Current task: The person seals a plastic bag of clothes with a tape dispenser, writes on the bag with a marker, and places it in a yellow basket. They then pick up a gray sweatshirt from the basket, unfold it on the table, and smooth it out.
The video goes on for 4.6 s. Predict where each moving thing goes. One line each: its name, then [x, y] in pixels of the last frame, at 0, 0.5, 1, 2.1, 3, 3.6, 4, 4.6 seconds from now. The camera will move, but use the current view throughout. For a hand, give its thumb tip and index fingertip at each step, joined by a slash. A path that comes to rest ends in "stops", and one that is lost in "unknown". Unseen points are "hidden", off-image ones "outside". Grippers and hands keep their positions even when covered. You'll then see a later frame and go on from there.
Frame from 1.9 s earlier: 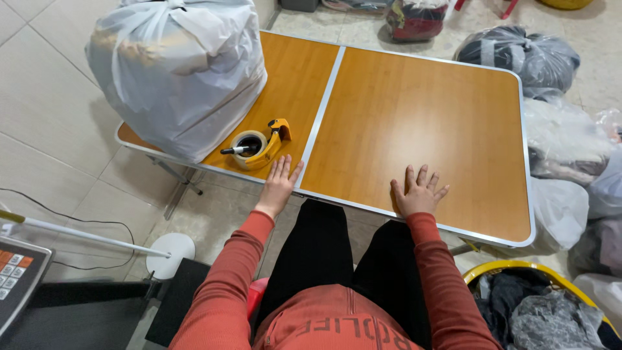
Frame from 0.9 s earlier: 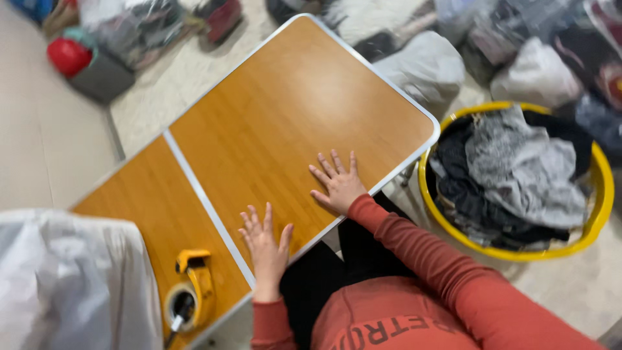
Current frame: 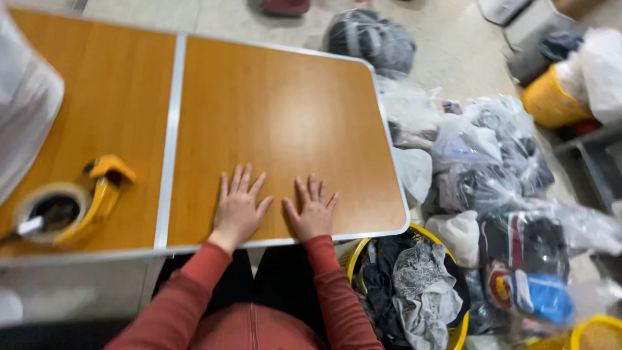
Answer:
left hand: [273, 199]/[264, 172] [208, 201]/[207, 180] [171, 189]/[171, 160] [287, 176]/[286, 149] [268, 189]/[264, 165] [253, 207]/[246, 178] [254, 219]/[244, 187] [254, 220]/[244, 188]
right hand: [286, 200]/[301, 175] [281, 202]/[294, 179] [280, 198]/[296, 173] [274, 199]/[288, 174] [273, 202]/[294, 176] [272, 207]/[293, 181] [269, 209]/[290, 184] [375, 248]/[411, 252]

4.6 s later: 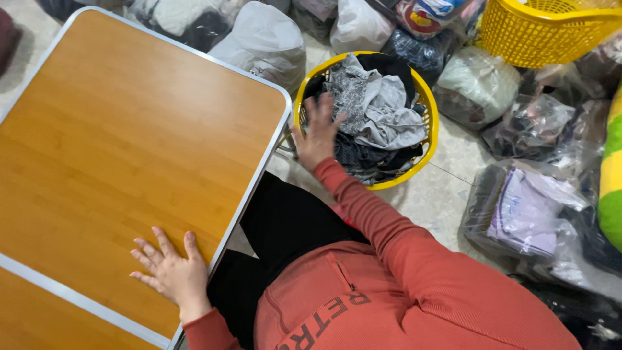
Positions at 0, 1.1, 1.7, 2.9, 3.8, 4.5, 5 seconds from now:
gray sweatshirt: [374, 105] [374, 105] [337, 67] [151, 199] [146, 234] [157, 227] [152, 221]
left hand: [189, 234]/[154, 228] [362, 155]/[360, 125] [292, 168]/[267, 144] [161, 264]/[152, 260] outside [99, 325]/[52, 338] [145, 281]/[147, 279]
right hand: [290, 126]/[310, 95] [386, 116]/[402, 102] [353, 78]/[346, 56] [223, 203]/[198, 183] [219, 135]/[209, 118] [201, 219]/[194, 216] [227, 205]/[201, 188]

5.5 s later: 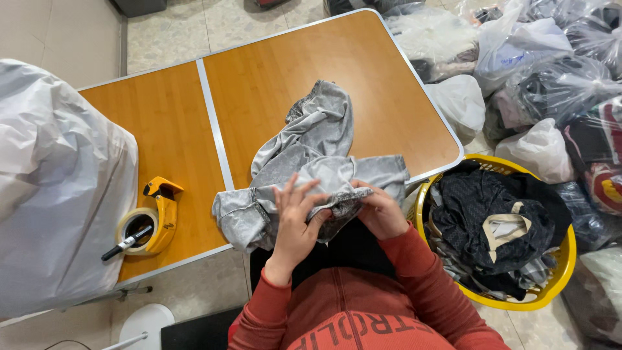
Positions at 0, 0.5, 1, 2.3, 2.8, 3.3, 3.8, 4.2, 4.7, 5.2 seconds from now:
left hand: [327, 210]/[326, 199] [291, 181]/[289, 172] [333, 202]/[330, 201] [351, 219]/[335, 201] [340, 223]/[328, 214] [311, 185]/[311, 193] [294, 177]/[296, 185] [254, 169]/[258, 177] [276, 176]/[270, 176] [339, 203]/[327, 183]
right hand: [359, 193]/[347, 190] [334, 217]/[330, 212] [372, 179]/[353, 178] [373, 179]/[368, 183] [411, 163]/[407, 169] [372, 173]/[365, 180] [337, 204]/[351, 166] [345, 200]/[350, 168] [352, 187]/[356, 189] [377, 183]/[373, 184]

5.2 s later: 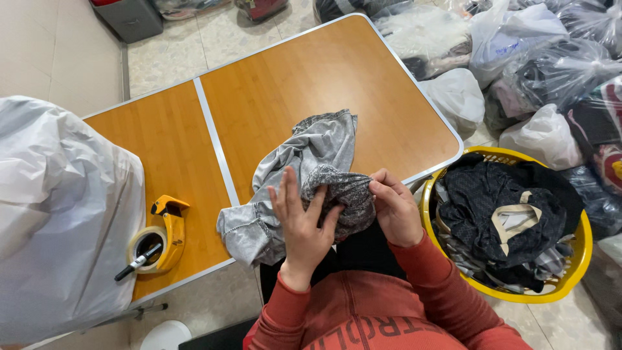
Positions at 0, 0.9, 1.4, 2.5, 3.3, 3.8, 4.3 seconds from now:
left hand: [339, 207]/[326, 188] [303, 201]/[300, 203] [313, 202]/[310, 203] [353, 220]/[347, 211] [337, 210]/[325, 199] [288, 198]/[294, 187] [335, 209]/[334, 200]
right hand: [375, 184]/[371, 185] [380, 185]/[370, 162] [334, 208]/[337, 199] [375, 178]/[359, 184] [375, 188]/[366, 181] [383, 181]/[370, 179] [382, 180]/[367, 182]

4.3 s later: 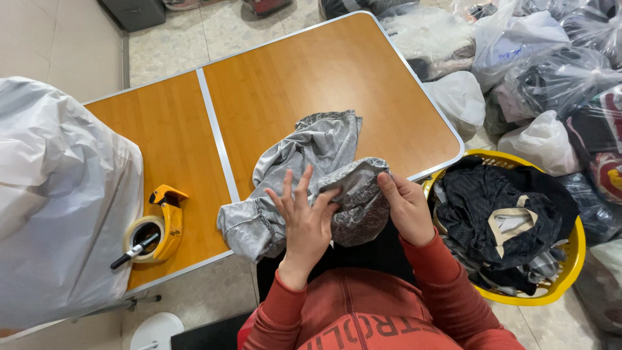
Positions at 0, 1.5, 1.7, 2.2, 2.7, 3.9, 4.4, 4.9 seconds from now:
left hand: [336, 204]/[336, 195] [321, 209]/[312, 209] [329, 220]/[309, 208] [293, 201]/[287, 192] [317, 206]/[301, 188] [284, 205]/[280, 193] [289, 202]/[291, 193] [281, 201]/[276, 191]
right hand: [384, 177]/[369, 178] [331, 206]/[329, 184] [331, 191]/[334, 186] [356, 171]/[357, 176] [334, 199]/[331, 191] [341, 202]/[347, 193] [332, 222]/[325, 197] [343, 196]/[331, 189]

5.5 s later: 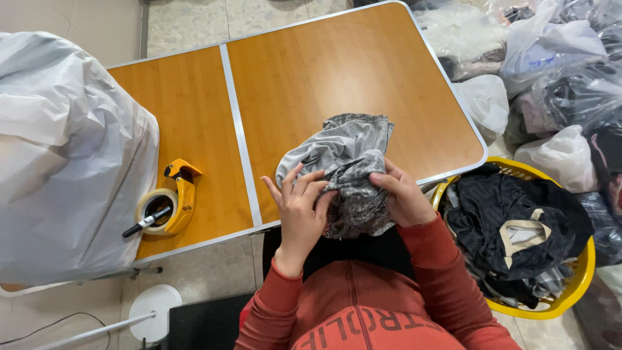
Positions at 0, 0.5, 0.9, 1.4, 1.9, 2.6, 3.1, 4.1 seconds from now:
left hand: [334, 192]/[328, 184] [316, 183]/[311, 188] [280, 176]/[278, 177] [339, 190]/[330, 185] [323, 190]/[318, 188] [332, 199]/[330, 192] [320, 188]/[319, 190] [306, 193]/[311, 190]
right hand: [373, 175]/[360, 160] [340, 201]/[349, 186] [381, 171]/[377, 172] [389, 164]/[378, 164] [361, 183]/[365, 169] [355, 213]/[358, 212] [370, 209]/[367, 205] [386, 179]/[389, 184]

